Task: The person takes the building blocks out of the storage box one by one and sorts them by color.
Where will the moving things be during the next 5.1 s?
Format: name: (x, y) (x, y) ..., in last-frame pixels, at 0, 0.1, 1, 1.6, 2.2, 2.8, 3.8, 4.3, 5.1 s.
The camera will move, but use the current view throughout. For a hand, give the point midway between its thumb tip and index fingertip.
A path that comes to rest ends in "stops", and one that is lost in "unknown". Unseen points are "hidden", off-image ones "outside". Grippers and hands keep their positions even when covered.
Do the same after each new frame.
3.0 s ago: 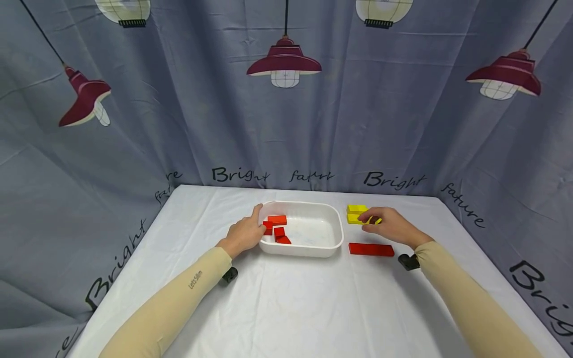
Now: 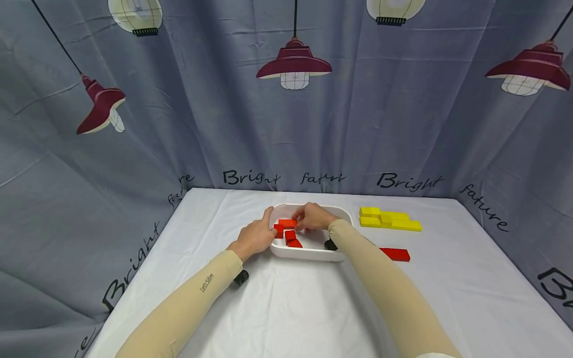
red rectangular block: (287, 224) (288, 224) (290, 223) (307, 217) (335, 215) (370, 225) (405, 241) (415, 248) (421, 254)
right hand: (301, 226) (302, 226) (303, 225) (321, 218) (349, 218) (384, 226) (420, 245) (428, 251) (434, 257)

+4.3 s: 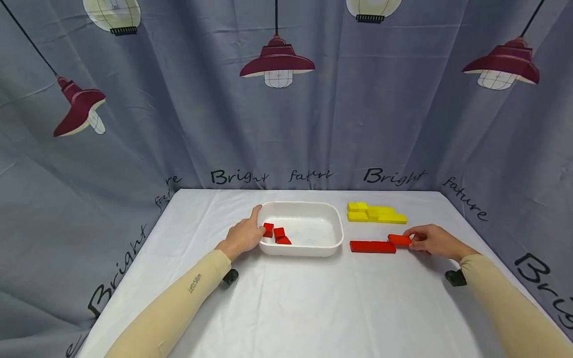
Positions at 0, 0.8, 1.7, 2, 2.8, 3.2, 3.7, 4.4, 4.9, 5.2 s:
right hand: (413, 243) (419, 248) (418, 249) (421, 240) (370, 222) (352, 217) (330, 215) (308, 214) (297, 217) (292, 222)

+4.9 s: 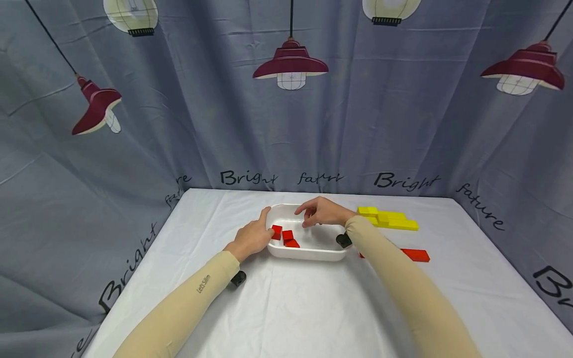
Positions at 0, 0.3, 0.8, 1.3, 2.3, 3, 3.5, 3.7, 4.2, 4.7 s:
red cube block: (287, 235) (287, 235) (287, 235) (287, 235) (293, 230) (296, 229) (306, 222) (311, 220) (330, 225) (349, 233)
right hand: (306, 220) (300, 224) (298, 232) (296, 235) (302, 230) (304, 231) (314, 222) (320, 220) (339, 225) (359, 233)

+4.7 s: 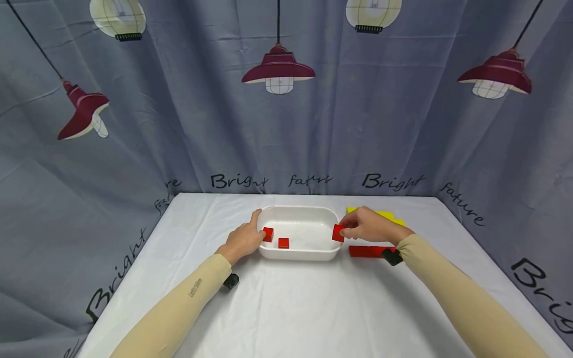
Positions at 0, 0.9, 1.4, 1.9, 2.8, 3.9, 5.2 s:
red cube block: (338, 233) (359, 255) (361, 262) (359, 260) stops
right hand: (348, 232) (368, 255) (368, 261) (368, 259) (368, 252) (330, 230) (296, 227)

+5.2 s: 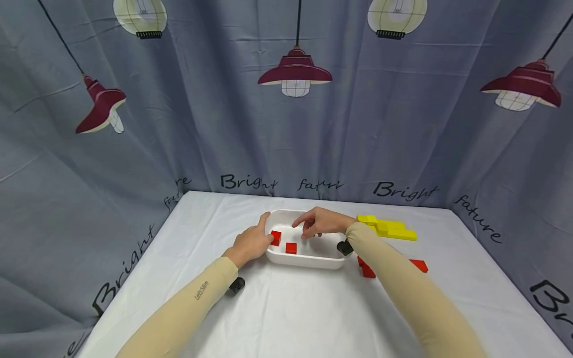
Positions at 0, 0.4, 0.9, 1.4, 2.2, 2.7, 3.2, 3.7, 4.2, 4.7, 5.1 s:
red cube block: (291, 248) (291, 248) (291, 248) (290, 247) (290, 243) (292, 241) (295, 235) (301, 232) (307, 230) (328, 232) (349, 241)
right hand: (305, 232) (297, 239) (296, 245) (298, 247) (299, 243) (302, 242) (306, 238) (310, 234) (318, 232) (339, 235) (360, 244)

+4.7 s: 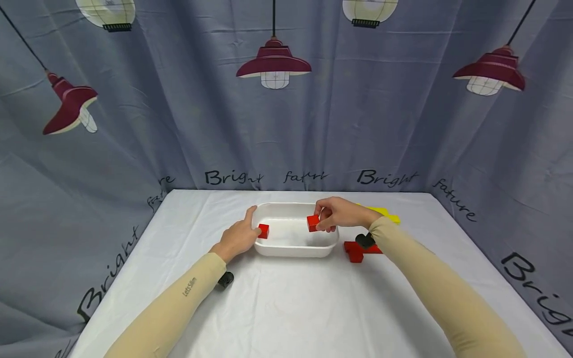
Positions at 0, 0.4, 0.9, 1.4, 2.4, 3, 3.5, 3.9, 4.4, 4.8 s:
red cube block: (313, 223) (335, 230) (355, 237) (370, 244) (377, 257) stops
right hand: (324, 225) (345, 232) (367, 238) (381, 245) (388, 258) (386, 260) (387, 257) (387, 257) (382, 241) (365, 231)

